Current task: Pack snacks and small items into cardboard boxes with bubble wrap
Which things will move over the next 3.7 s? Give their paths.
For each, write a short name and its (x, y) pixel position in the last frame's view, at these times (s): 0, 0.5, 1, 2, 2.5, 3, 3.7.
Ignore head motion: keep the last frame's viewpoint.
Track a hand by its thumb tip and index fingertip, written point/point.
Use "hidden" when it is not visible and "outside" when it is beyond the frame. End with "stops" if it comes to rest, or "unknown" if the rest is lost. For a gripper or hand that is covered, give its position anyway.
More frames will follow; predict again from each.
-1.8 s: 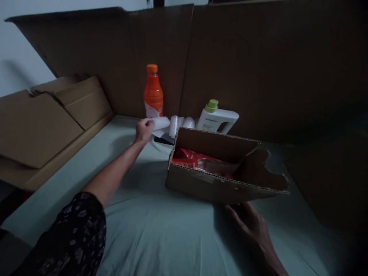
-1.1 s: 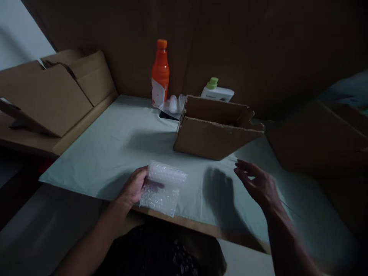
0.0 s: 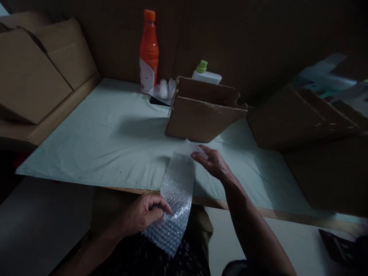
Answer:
bubble wrap strip: (175, 199) (183, 175) (186, 168) (189, 164) (183, 169) (180, 171) (182, 180)
left hand: (163, 213)/(170, 215) (160, 204)/(177, 184) (169, 193)/(178, 173) (178, 174)/(183, 167) (173, 175)/(177, 169) (172, 175)/(175, 168) (179, 180)/(179, 165)
right hand: (191, 151)/(188, 149) (203, 171)/(199, 159) (191, 181)/(191, 167) (189, 190)/(190, 182) (195, 188)/(194, 178) (191, 186)/(190, 175) (191, 185)/(184, 175)

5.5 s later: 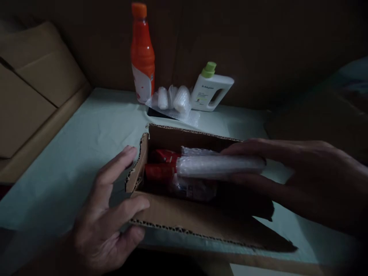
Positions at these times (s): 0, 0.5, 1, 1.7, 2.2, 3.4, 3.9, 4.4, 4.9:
cardboard box with red snack packets: (201, 192) (198, 205) (201, 188) (237, 172) (100, 116) (79, 86) stops
bubble wrap strip: (216, 165) (184, 177) (154, 188) hidden hidden hidden hidden hidden hidden
cardboard box with clear and red snack bag: (339, 146) (339, 146) (339, 146) (339, 146) (339, 146) (339, 146) (339, 146) outside (220, 189)
left hand: (144, 210)/(151, 204) (145, 214)/(149, 211) (126, 221)/(108, 193) (182, 208)/(168, 165) (98, 156)/(78, 136) (97, 128)/(94, 121) unknown

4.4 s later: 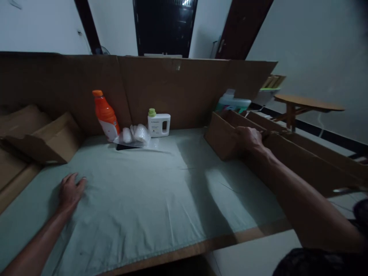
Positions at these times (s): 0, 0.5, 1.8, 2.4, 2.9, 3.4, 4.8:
cardboard box with clear and red snack bag: (227, 135) (147, 177) (124, 162) (120, 165) (123, 152) (121, 149) (121, 149)
bubble wrap sheet: (141, 134) (141, 134) (143, 130) (172, 193) stops
left hand: (88, 177)/(82, 176) (98, 194)/(94, 181) (110, 192)/(108, 186) (108, 190)/(101, 178) (113, 176)/(106, 165) (105, 213)/(98, 199) (119, 224)/(123, 217)
right hand: (227, 128)/(237, 134) (188, 189)/(185, 180) (150, 127)/(147, 127) (163, 185)/(162, 172) (167, 153)/(169, 145) (190, 192)/(193, 195) unknown

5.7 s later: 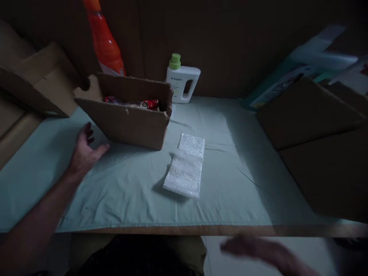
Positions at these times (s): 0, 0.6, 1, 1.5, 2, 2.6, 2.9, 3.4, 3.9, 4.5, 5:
cardboard box with clear and red snack bag: (129, 112) (141, 106) stops
bubble wrap sheet: (184, 173) (184, 173) (179, 181) (175, 205) (168, 161) (159, 172) (151, 171) (151, 171) (151, 187) (157, 176) (159, 172)
clear bubble wrap sheet: (192, 145) (192, 145) (192, 145) (192, 145) (192, 145) (219, 175) (189, 199) (158, 183) (159, 181) (164, 168) (163, 165)
left hand: (108, 141)/(91, 124) (125, 134)/(113, 118) (157, 199)/(159, 168) (153, 220)/(166, 222) (143, 183)/(158, 178) (147, 197)/(151, 166) (165, 221)/(167, 186) (141, 210)/(143, 184) (141, 212)/(143, 186) (150, 186)/(148, 163) (151, 177)/(150, 159)
right hand: (233, 246)/(215, 218) (184, 141)/(183, 133) (186, 204)/(186, 205) (190, 163)/(190, 160) (187, 132)/(187, 129) (245, 169)/(255, 164) (204, 177)/(215, 150) (168, 159)/(168, 145) (166, 204)/(158, 195) (165, 190)/(164, 177) (163, 197)/(159, 190)

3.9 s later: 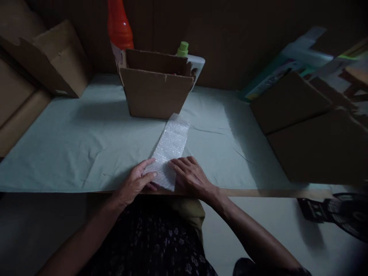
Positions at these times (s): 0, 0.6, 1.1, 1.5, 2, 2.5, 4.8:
cardboard box with clear and red snack bag: (156, 85) (156, 85) (156, 85) (156, 85) (156, 85) (156, 85) (147, 129)
bubble wrap sheet: (171, 150) (174, 143) (175, 140) (171, 151) (169, 151) (165, 149) (168, 133)
clear bubble wrap sheet: (169, 156) (174, 145) (173, 143) (170, 153) (168, 153) (165, 151) (169, 134)
left hand: (160, 172)/(155, 160) (163, 157)/(160, 140) (163, 152)/(161, 137) (161, 172)/(170, 162) (164, 172)/(169, 160) (158, 150)/(155, 141) (115, 143)/(131, 141)
right hand: (176, 173)/(169, 167) (176, 161)/(174, 152) (174, 167)/(170, 162) (178, 172)/(172, 168) (174, 170)/(169, 167) (171, 161)/(167, 156) (170, 132)/(175, 135)

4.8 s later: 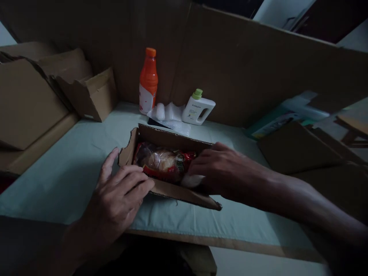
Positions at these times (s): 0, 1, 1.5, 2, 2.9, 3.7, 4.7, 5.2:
cardboard box with clear and red snack bag: (167, 169) (172, 162) (198, 155) (64, 130) (61, 124) (61, 124) (61, 124) hidden
bubble wrap sheet: (191, 180) (195, 173) (195, 173) hidden hidden hidden hidden hidden
clear bubble wrap sheet: (191, 180) (195, 173) (195, 173) hidden hidden hidden hidden hidden
small bubble wrap roll: (160, 111) (160, 111) (160, 111) (160, 111) (160, 111) (167, 110) (169, 104) (178, 108)
left hand: (139, 185)/(155, 185) (124, 180)/(112, 152) (162, 183)/(151, 159) (70, 168)/(38, 157) (90, 167)/(71, 159) (166, 113)/(163, 106) (162, 115)/(156, 105) (180, 155)/(178, 142)
right hand: (192, 177)/(196, 180) (240, 183)/(235, 172) (209, 174)/(208, 172) (99, 136)/(102, 127) (92, 189)/(92, 174) (181, 162)/(178, 155) (181, 161)/(178, 155) (177, 161)/(176, 157)

